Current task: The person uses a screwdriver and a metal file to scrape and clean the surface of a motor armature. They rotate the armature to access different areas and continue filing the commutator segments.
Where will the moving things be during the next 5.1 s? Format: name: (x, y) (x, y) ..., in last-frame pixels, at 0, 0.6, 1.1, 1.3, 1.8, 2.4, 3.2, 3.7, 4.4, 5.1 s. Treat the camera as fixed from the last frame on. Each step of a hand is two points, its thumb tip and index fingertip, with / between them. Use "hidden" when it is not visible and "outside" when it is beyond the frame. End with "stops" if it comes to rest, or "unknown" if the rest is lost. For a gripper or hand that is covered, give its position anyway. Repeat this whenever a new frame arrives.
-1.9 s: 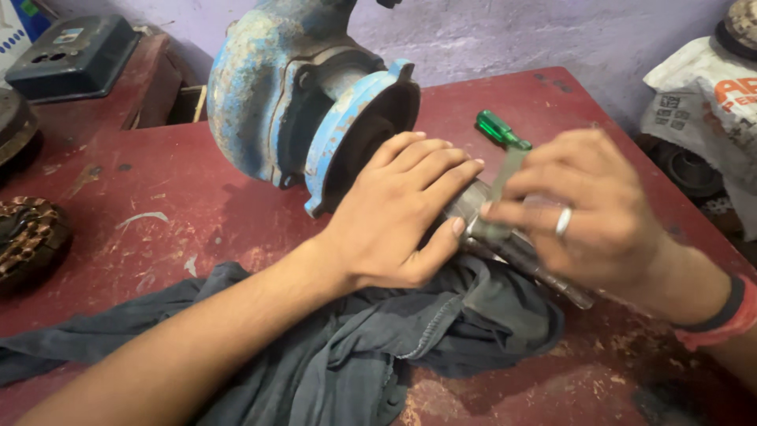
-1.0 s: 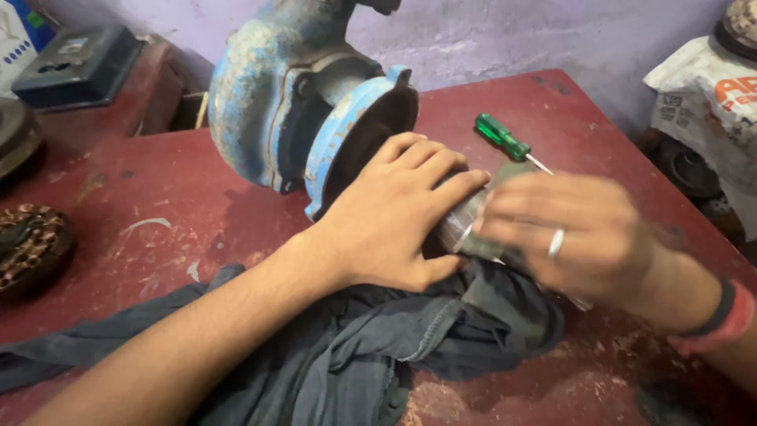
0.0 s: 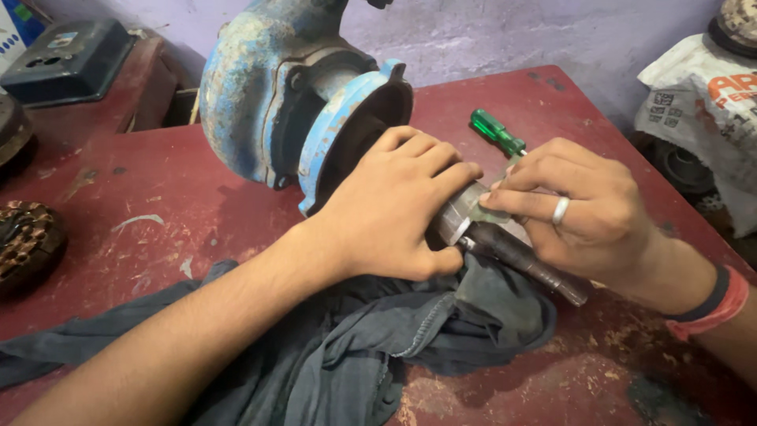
flat grey-green abrasive strip: (491, 207) (489, 214) (497, 204) (494, 213) (490, 225) (490, 221) (491, 199) (492, 224) (489, 198) (532, 202)
left hand: (454, 254)/(473, 172) (456, 249)/(477, 172) (456, 249)/(479, 169) (452, 250)/(480, 167) (444, 243)/(483, 171) (444, 239)/(483, 168) (439, 245)/(477, 175) (437, 240)/(477, 174) (433, 234)/(474, 177) (479, 247)/(486, 180)
right hand: (512, 208)/(485, 205) (506, 206)/(484, 210) (518, 203)/(492, 205) (505, 197)/(484, 204) (515, 206)/(486, 208) (513, 206)/(485, 206) (509, 222)/(483, 227) (511, 202)/(487, 201) (511, 212)/(489, 217) (530, 172)/(531, 169)

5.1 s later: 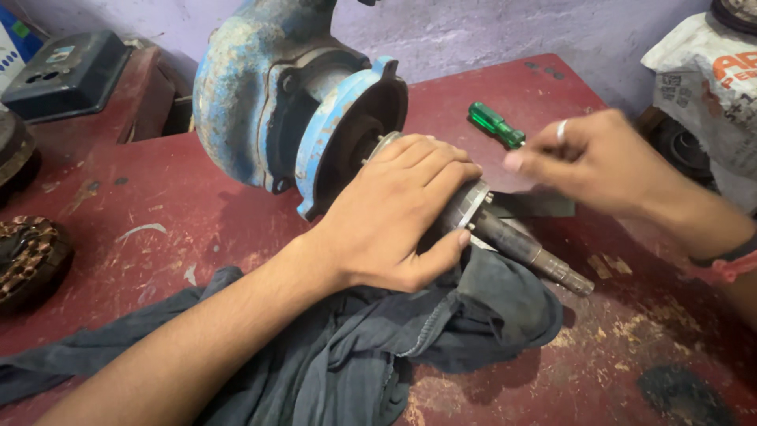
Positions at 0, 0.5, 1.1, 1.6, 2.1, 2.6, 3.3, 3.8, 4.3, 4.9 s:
green-handled screwdriver: (513, 140) (515, 141) (539, 96) (556, 89) (571, 86) (570, 88) (580, 97) (569, 106) (563, 111) (561, 117)
left hand: (468, 243)/(472, 174) (479, 234)/(471, 168) (476, 232)/(470, 163) (474, 225)/(467, 161) (474, 227)/(467, 161) (471, 228)/(465, 163) (468, 230)/(454, 161) (480, 216)/(462, 161) (478, 214)/(465, 156) (477, 216)/(460, 161)
right hand: (521, 164)/(523, 160) (553, 166)/(559, 158) (527, 129)/(509, 142) (512, 140)/(506, 147) (518, 143)/(515, 140) (514, 149)/(515, 147) (516, 160)/(523, 146) (505, 156)/(521, 144) (501, 166)/(509, 163) (501, 165)/(509, 166)

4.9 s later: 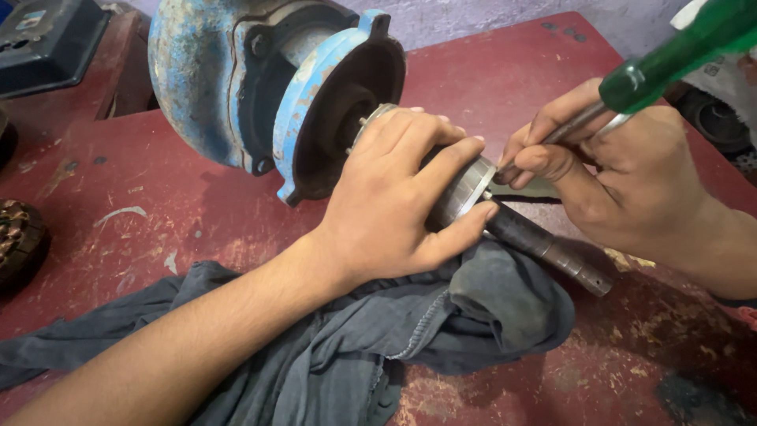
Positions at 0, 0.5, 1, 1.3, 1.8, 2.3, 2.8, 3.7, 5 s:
blue pump with armature and shaft: (338, 109) (337, 110) (338, 108) (339, 107) (338, 109) (339, 108) (339, 106) (336, 107) (345, 93)
green-handled screwdriver: (619, 95) (601, 116) (610, 101) (624, 91) (596, 104) (611, 107) (609, 116) (626, 72) (597, 85)
left hand: (489, 212)/(470, 147) (486, 210)/(471, 143) (489, 212)/(473, 143) (490, 211)/(470, 147) (488, 215)/(471, 145) (488, 211)/(473, 143) (490, 211)/(470, 145) (486, 211)/(473, 142) (467, 228)/(481, 140)
right hand: (519, 152)/(528, 152) (512, 160)/(522, 141) (514, 158)/(527, 151) (526, 150)/(537, 146) (512, 161)/(522, 147) (510, 157)/(526, 146) (515, 163)/(531, 143) (530, 131)/(532, 137) (532, 123)/(527, 136)

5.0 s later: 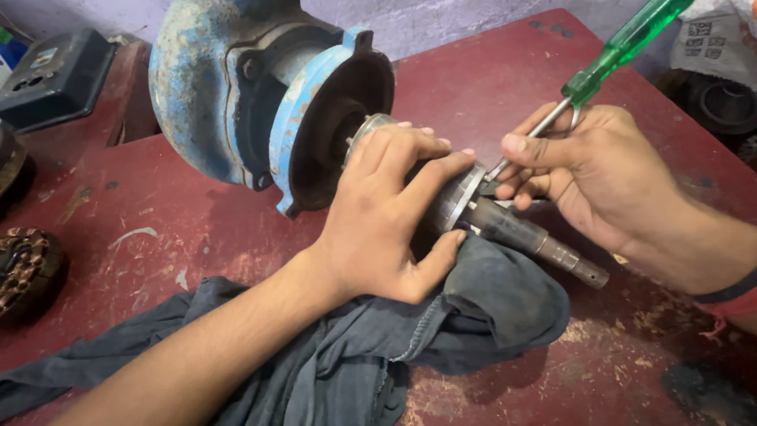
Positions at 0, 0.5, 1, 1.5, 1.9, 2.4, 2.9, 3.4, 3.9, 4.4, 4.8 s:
green-handled screwdriver: (575, 95) (577, 93) (574, 99) (627, 211) (620, 192) (604, 180) (606, 178) (603, 177) (610, 138) (603, 170) (615, 185)
left hand: (457, 240)/(462, 157) (450, 246)/(460, 161) (443, 243)/(464, 155) (442, 246)/(462, 160) (449, 247)/(465, 158) (452, 247)/(465, 158) (450, 249)/(462, 159) (444, 250)/(462, 157) (451, 242)/(465, 152) (468, 221)/(457, 164) (462, 211)/(450, 171)
right hand: (516, 134)/(513, 146) (518, 135)/(514, 146) (506, 160)/(505, 148) (507, 199)/(530, 200) (514, 188)/(529, 180) (504, 198)/(519, 192) (502, 198)/(521, 189) (504, 197)/(520, 190) (524, 189)/(522, 175) (510, 192)/(526, 182) (524, 197)/(533, 193)

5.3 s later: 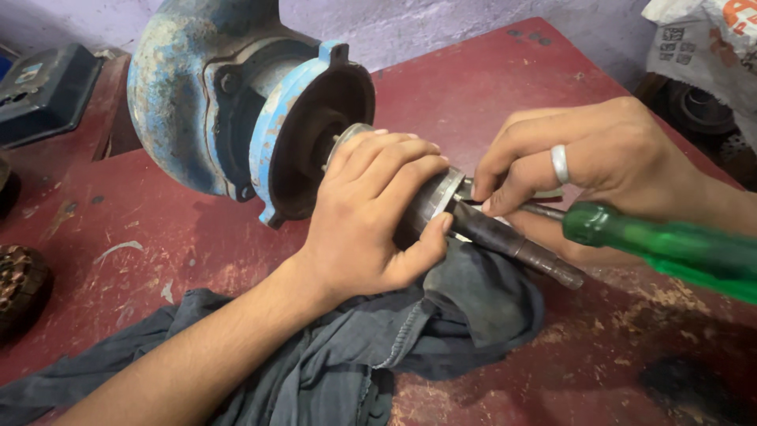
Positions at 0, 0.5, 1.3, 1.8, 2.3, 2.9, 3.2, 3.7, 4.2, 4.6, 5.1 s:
green-handled screwdriver: (580, 221) (573, 175) (594, 216) (596, 218) (581, 223) (599, 134) (586, 89) (569, 84) (581, 74) (611, 26) (621, 62)
left hand: (448, 222)/(439, 162) (447, 222)/(438, 163) (448, 222)/(439, 164) (445, 224)/(439, 164) (446, 222)/(441, 164) (446, 223)/(437, 164) (447, 224)/(438, 165) (445, 222)/(437, 164) (450, 252)/(452, 158) (403, 208)/(441, 129) (409, 213)/(439, 151)
right hand: (507, 210)/(503, 206) (501, 207)/(500, 187) (501, 215)/(512, 206) (502, 211)/(518, 202) (493, 211)/(498, 206) (496, 176)/(514, 169) (505, 156)/(520, 137) (505, 148)/(517, 132) (509, 132)/(517, 121) (519, 60)/(529, 70) (542, 61)/(549, 73)

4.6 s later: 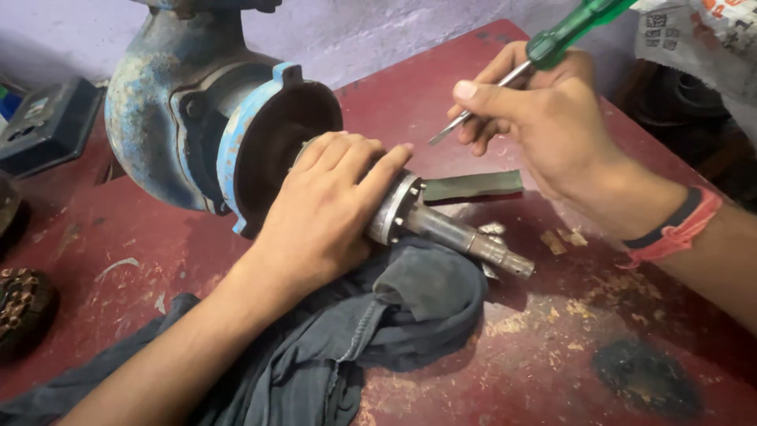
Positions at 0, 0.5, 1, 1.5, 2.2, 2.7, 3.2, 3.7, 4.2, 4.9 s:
blue pump with armature and shaft: (284, 151) (281, 156) (280, 160) (270, 162) (269, 168) (250, 193) (215, 116) (250, 106) (269, 82) (260, 72)
green-handled screwdriver: (539, 56) (556, 84) (520, 97) (483, 146) (460, 190) (460, 190) (460, 190) (468, 189) (473, 189) (531, 84)
dark grey cloth: (310, 349) (310, 349) (310, 349) (310, 349) (310, 349) (310, 349) (260, 393) (245, 409) (233, 422) (233, 422)
left hand: (375, 219)/(402, 147) (381, 224)/(401, 167) (389, 225)/(402, 175) (379, 227)/(392, 171) (373, 239)/(388, 183) (353, 300)/(353, 238) (342, 186)/(262, 105) (370, 171)/(299, 81) (351, 125)/(269, 38) (354, 111)/(243, 26)
right hand: (469, 85)/(479, 93) (492, 84)/(500, 94) (497, 103)/(530, 120) (467, 162)/(503, 158) (462, 280)/(476, 236) (410, 367)/(449, 317) (292, 256)/(337, 208) (276, 240)/(323, 186) (473, 179)/(509, 146) (558, 112)/(560, 138)

